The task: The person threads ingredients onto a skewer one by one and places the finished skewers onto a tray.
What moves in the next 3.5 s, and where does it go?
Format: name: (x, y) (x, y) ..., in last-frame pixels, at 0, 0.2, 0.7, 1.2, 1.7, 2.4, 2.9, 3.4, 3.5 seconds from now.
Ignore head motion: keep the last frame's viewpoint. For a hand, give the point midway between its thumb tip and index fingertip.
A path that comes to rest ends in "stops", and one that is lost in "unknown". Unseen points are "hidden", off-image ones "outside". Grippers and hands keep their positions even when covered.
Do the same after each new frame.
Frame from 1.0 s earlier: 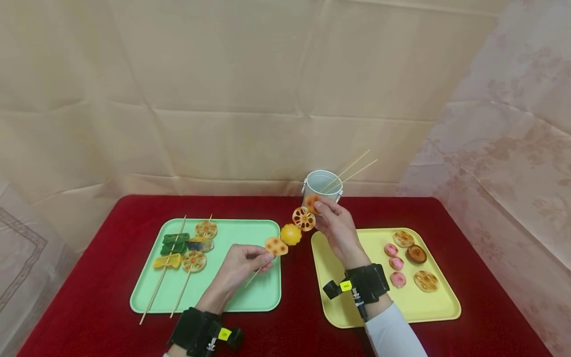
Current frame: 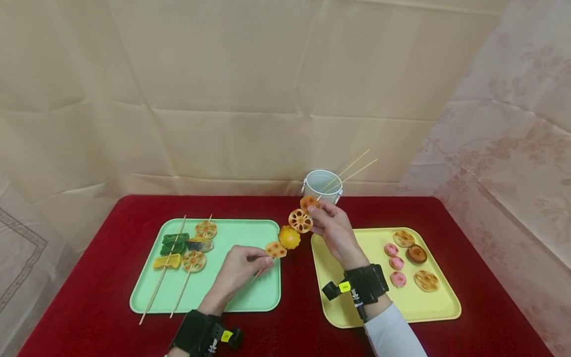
skewer with lotus slices and yellow piece: (288, 238) (288, 238) (290, 238) (272, 250) (240, 254) (222, 257) (218, 255) stops
reddish-orange food slice: (309, 204) (310, 205) (310, 205) (288, 214) (254, 217) (229, 223) (221, 224) stops
left hand: (274, 259) (273, 259) (274, 262) (256, 278) (228, 287) (216, 288) (215, 285) (212, 281) (218, 268)
right hand: (309, 206) (309, 204) (307, 206) (292, 213) stops

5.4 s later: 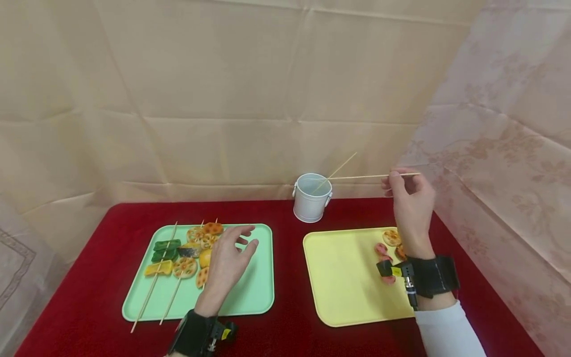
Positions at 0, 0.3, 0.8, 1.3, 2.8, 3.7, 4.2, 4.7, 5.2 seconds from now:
bamboo skewer: (368, 177) (336, 189) (274, 212) (264, 223) (261, 243) (260, 244) (260, 243) (262, 242) (268, 252)
pink ball: (380, 249) (380, 249) (380, 249) (380, 249) hidden (359, 230) (325, 210) (317, 212) (318, 214)
left hand: (257, 234) (265, 229) (276, 220) (279, 228) (264, 246) (264, 246) (262, 245) (264, 248) (266, 259)
right hand: (391, 172) (366, 199) (318, 232) (304, 243) (378, 244) (355, 228) (324, 209) (319, 208) (319, 208)

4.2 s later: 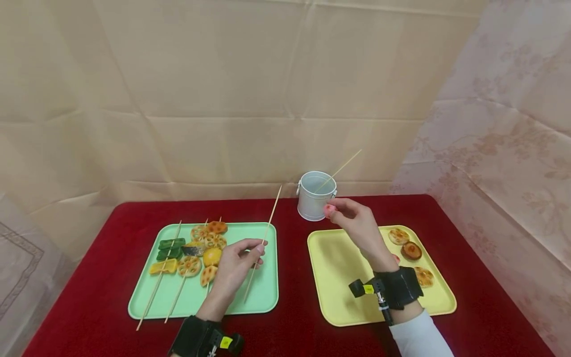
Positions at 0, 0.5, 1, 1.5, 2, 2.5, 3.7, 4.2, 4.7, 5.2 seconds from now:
bamboo skewer: (263, 242) (266, 241) (272, 251) (273, 254) (277, 256) (279, 254) (276, 247) (272, 246) stops
pink ball: (329, 209) (320, 211) (322, 213) (317, 214) (302, 224) (290, 232) (278, 244) (275, 241) stops
left hand: (266, 245) (268, 247) (270, 259) (271, 260) (280, 258) (280, 259) (278, 255) (274, 253) stops
right hand: (328, 208) (323, 207) (323, 207) (318, 209) (304, 220) (291, 229) (284, 238) (304, 227) (341, 222) (375, 238)

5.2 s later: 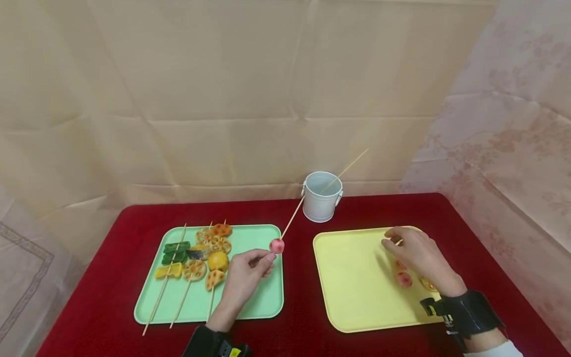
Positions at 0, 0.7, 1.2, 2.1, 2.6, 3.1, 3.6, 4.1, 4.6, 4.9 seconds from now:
pink ball: (401, 264) (399, 258) (397, 254) (335, 210) (321, 215) (320, 214) (323, 210) (315, 216) (304, 224) (297, 231)
right hand: (384, 240) (400, 263) (399, 261) (331, 210) (321, 210) (322, 208) (325, 206) (317, 212) (305, 222) (298, 228)

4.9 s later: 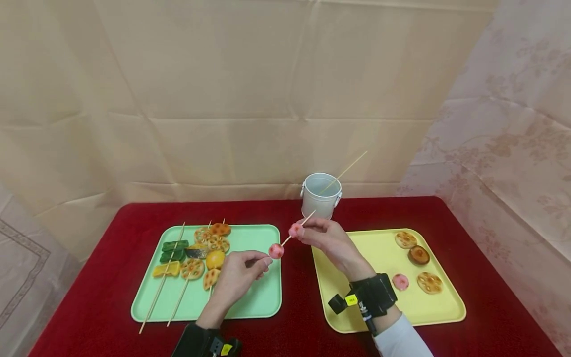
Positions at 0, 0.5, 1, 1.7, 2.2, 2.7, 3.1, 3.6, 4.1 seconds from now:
bamboo skewer: (272, 256) (273, 256) (272, 256) (266, 256) (259, 253) (253, 252) stops
pink ball: (276, 251) (276, 251) (275, 252) (270, 251) (263, 249) (257, 248) stops
pink ball: (295, 231) (290, 237) (287, 240) (282, 239) (274, 238) (267, 236) stops
pink ball: (401, 282) (401, 282) (401, 282) (401, 282) (401, 282) (401, 282) (400, 274) (398, 266) (349, 243)
left hand: (273, 261) (273, 261) (272, 261) (268, 261) (260, 260) (254, 258) stops
right hand: (296, 229) (291, 236) (289, 237) (317, 225) (366, 236) (391, 264) (394, 276) (392, 266) (345, 241)

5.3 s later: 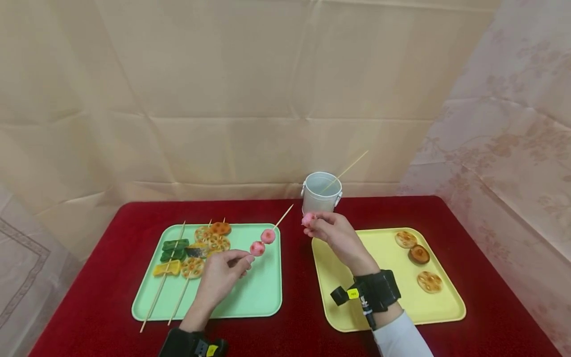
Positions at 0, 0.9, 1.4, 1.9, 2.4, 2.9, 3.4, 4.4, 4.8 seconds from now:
bamboo skewer: (253, 253) (262, 259) (262, 260) (262, 259) (261, 259) (263, 259) (265, 259) (261, 261) (240, 262)
pink ball: (257, 249) (265, 255) (266, 255) (266, 254) (265, 255) (267, 255) (269, 254) (264, 257) (241, 257)
pink ball: (268, 236) (278, 244) (279, 245) (278, 243) (277, 243) (278, 244) (280, 242) (272, 243) (245, 243)
pink ball: (309, 219) (315, 212) (308, 215) (300, 220) (299, 221) (294, 227) (290, 229) (279, 228) (249, 229)
left hand: (255, 258) (262, 264) (263, 265) (263, 264) (262, 264) (263, 265) (266, 265) (263, 268) (243, 269)
right hand: (306, 219) (316, 209) (310, 212) (302, 217) (297, 221) (293, 227) (289, 228) (296, 225) (298, 224)

